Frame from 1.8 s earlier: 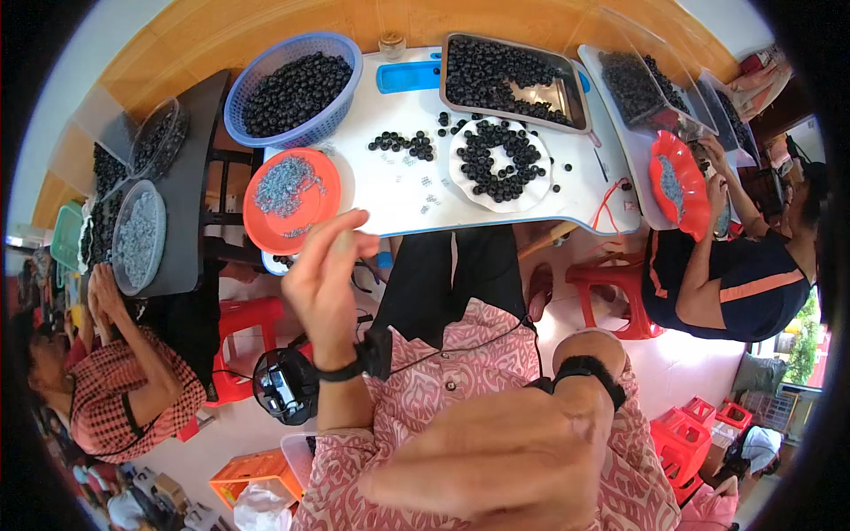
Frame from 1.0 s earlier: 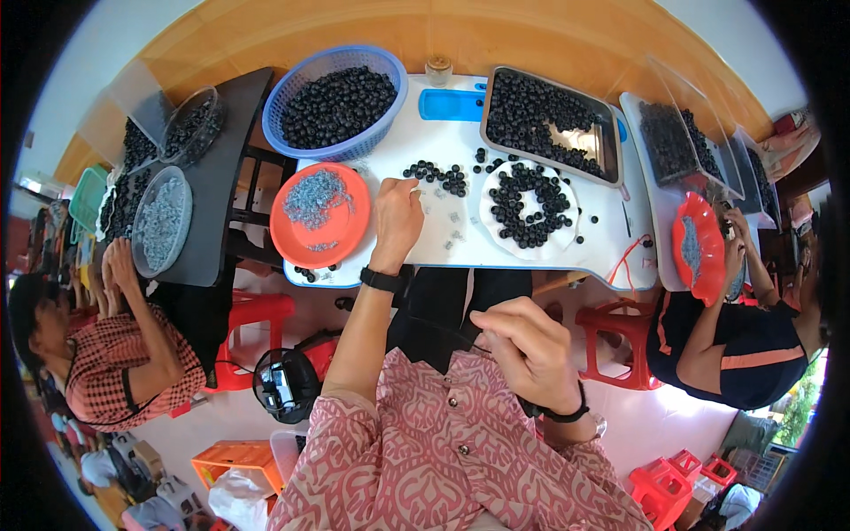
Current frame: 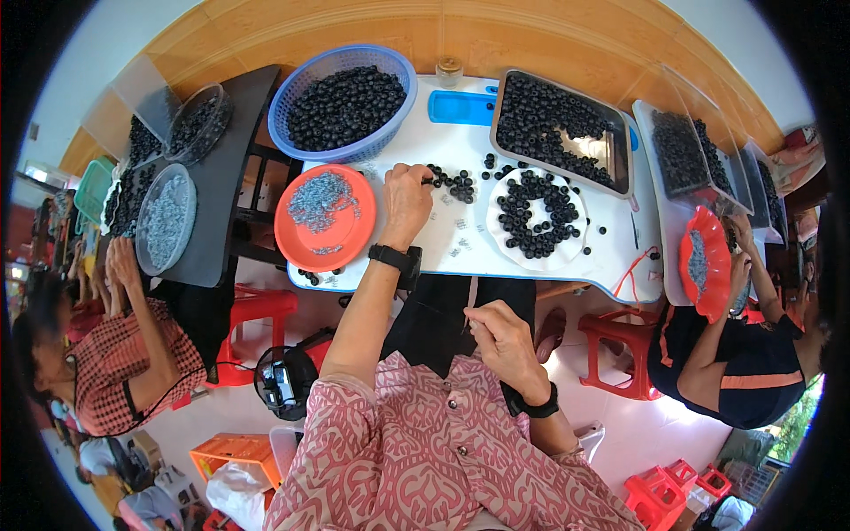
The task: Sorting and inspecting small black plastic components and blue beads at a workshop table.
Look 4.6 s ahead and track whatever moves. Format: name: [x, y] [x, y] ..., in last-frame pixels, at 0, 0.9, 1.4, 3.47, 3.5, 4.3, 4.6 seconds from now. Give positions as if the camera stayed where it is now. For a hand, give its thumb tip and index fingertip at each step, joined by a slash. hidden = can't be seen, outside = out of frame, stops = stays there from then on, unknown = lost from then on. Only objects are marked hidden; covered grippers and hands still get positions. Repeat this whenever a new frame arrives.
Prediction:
left hand: [426, 187]/[430, 173] [428, 190]/[427, 187] [448, 253]/[457, 256] [443, 236]/[454, 239] [444, 237]/[454, 240] [423, 205]/[426, 193] [421, 196]/[424, 184]
right hand: [477, 324]/[471, 312] [479, 319]/[474, 308] [473, 267]/[472, 250] [480, 264]/[474, 257] [479, 263]/[474, 255] [467, 271]/[467, 269] [465, 274]/[466, 272]

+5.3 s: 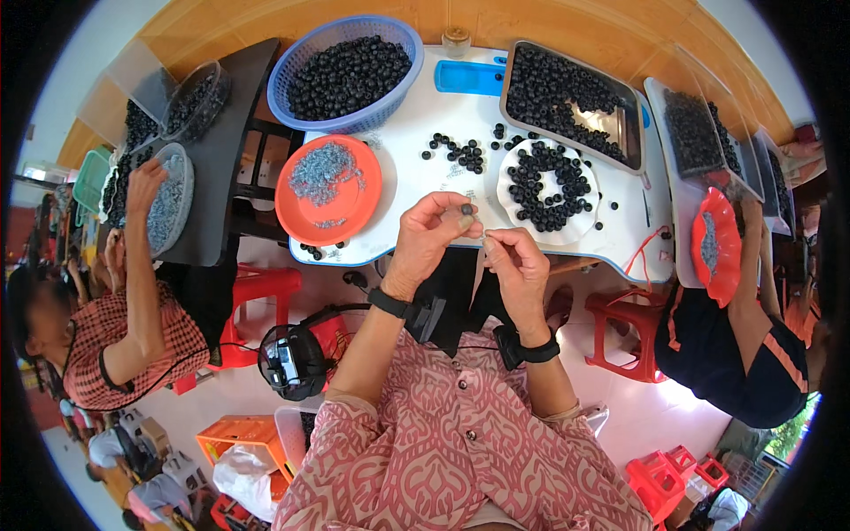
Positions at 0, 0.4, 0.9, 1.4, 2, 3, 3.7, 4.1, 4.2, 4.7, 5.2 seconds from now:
small black plastic cap: [467, 210] [481, 216] hidden hidden hidden hidden [504, 225] [492, 234] [491, 236] [495, 242] [497, 241]
tiny translucent blue insert: [485, 234] [490, 236] [518, 236] [534, 242] [528, 245] [531, 247] [532, 242] [517, 243] [514, 245] [506, 245] [506, 242]
left hand: [465, 218]/[466, 201] [463, 230]/[470, 212] [466, 220]/[466, 211] [515, 196]/[517, 190] [520, 200]/[521, 197] [524, 199]/[519, 191] [496, 231]/[509, 210] [481, 236]/[497, 220] [481, 239]/[494, 224] [492, 247]/[494, 230] [499, 249]/[499, 233]
right hand: [488, 243]/[488, 237] [496, 244]/[496, 235] [523, 237]/[521, 232] [536, 246]/[534, 240] [530, 250]/[531, 243] [531, 251]/[531, 248] [542, 248]/[541, 239] [526, 249]/[526, 238] [521, 250]/[521, 239] [513, 248]/[513, 238] [514, 248]/[514, 238]

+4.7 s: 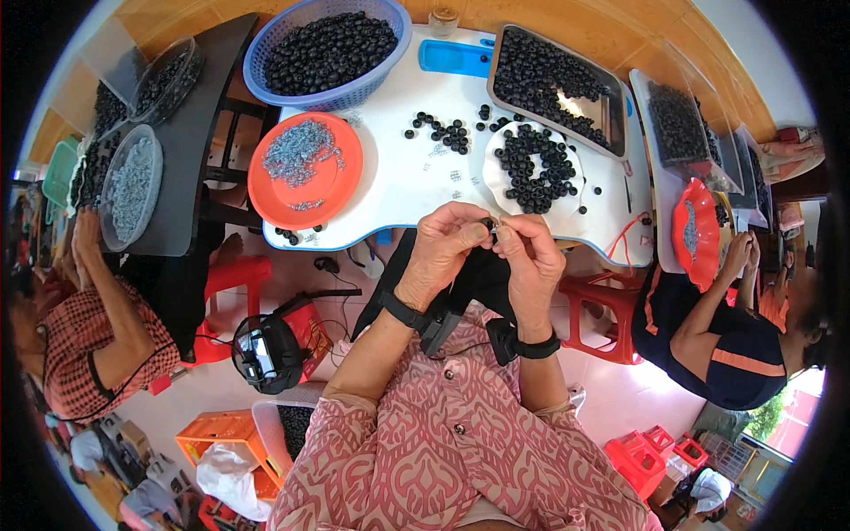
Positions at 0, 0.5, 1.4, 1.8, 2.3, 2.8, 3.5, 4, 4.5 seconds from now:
left hand: [480, 229]/[482, 212] [487, 231]/[487, 215] [475, 224]/[485, 210] [471, 219]/[483, 207] [480, 225]/[494, 215] stops

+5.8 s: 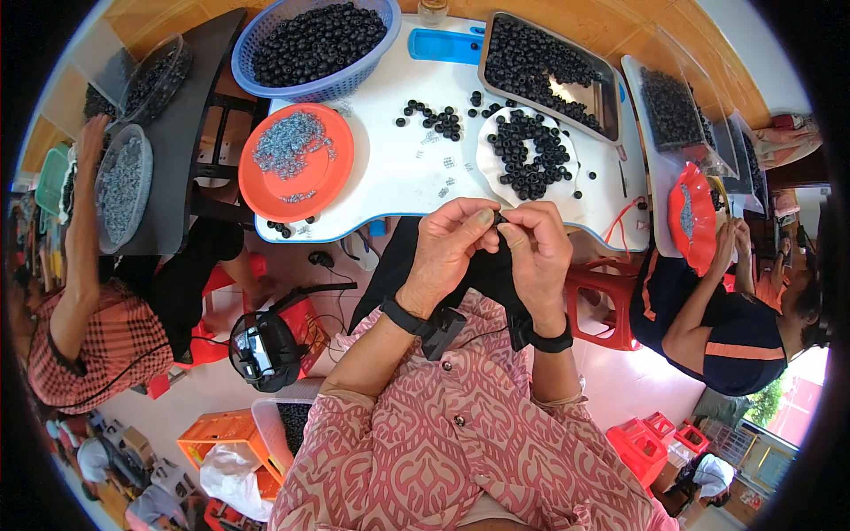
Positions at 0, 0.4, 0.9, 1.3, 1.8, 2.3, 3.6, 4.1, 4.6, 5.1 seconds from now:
small black plastic cap: [400, 122] [400, 122] [400, 122] [400, 122] [400, 122] [400, 122] [400, 122] [402, 122] [400, 153] [397, 190]
left hand: [486, 213]/[496, 204] [487, 220]/[495, 209] [484, 219]/[492, 207] [484, 218]/[496, 208] [481, 230]/[487, 219] [476, 234]/[482, 222] [323, 47]/[335, 55] [402, 126]/[402, 118] [401, 137]/[399, 138] [386, 187]/[401, 180]
right hand: [506, 223]/[512, 214] [505, 228]/[511, 217] [503, 228]/[506, 217] [505, 227]/[513, 219] [495, 235]/[502, 229] [492, 242]/[491, 231] [481, 236]/[479, 223] [473, 233]/[469, 224] [470, 218]/[470, 210] [435, 171]/[435, 164]

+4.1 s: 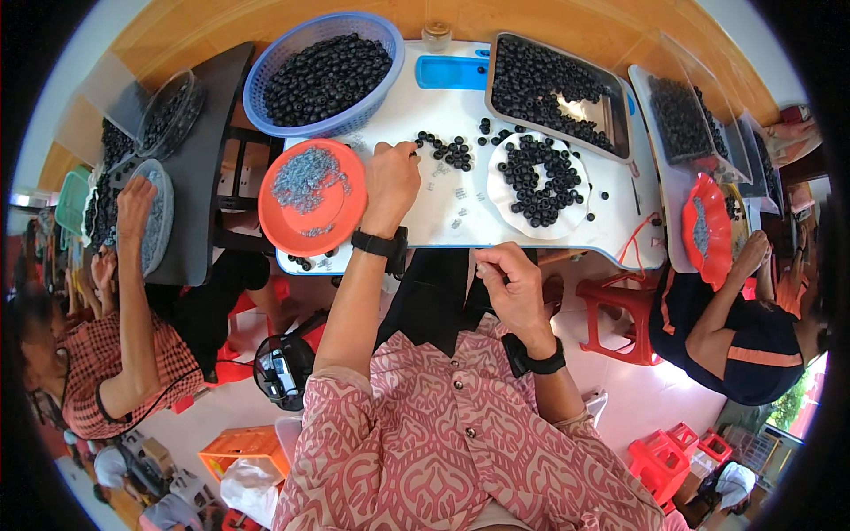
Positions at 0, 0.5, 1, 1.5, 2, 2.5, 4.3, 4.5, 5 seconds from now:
small black plastic cap: [413, 154] [411, 187] [409, 223] [406, 228] [412, 232] [436, 235] hidden [476, 257] [472, 254]
tiny translucent blue insert: hidden hidden hidden hidden [435, 207] [445, 236] hidden hidden hidden
left hand: [414, 157]/[413, 148] [413, 169]/[411, 169] [400, 219]/[415, 212] [400, 226]/[415, 216] [405, 226]/[419, 219] [428, 231]/[441, 223] [461, 250]/[473, 243] stops
right hand: [485, 263]/[481, 254] [483, 247]/[483, 239] [447, 202]/[447, 194] [436, 190]/[443, 188] [439, 213]/[437, 203] [450, 235]/[448, 226] [479, 255]/[481, 252] [495, 245]/[497, 242] [541, 205]/[538, 196]

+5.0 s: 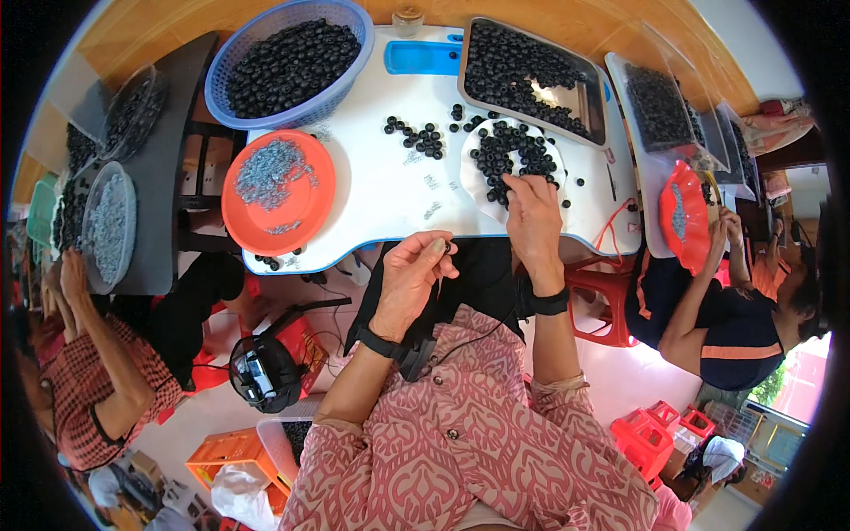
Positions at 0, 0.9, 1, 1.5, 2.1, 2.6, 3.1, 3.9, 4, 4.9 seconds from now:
small black plastic cap: hidden hidden hidden hidden hidden hidden hidden hidden [519, 154] [517, 192]
right hand: [516, 194]/[512, 184] [529, 177]/[522, 159] [528, 186]/[523, 170] [520, 189]/[503, 174] [530, 182]/[513, 168] [534, 164]/[528, 159] [520, 159]/[516, 146] [521, 156]/[517, 147] [521, 157]/[518, 148] [524, 194]/[515, 177]

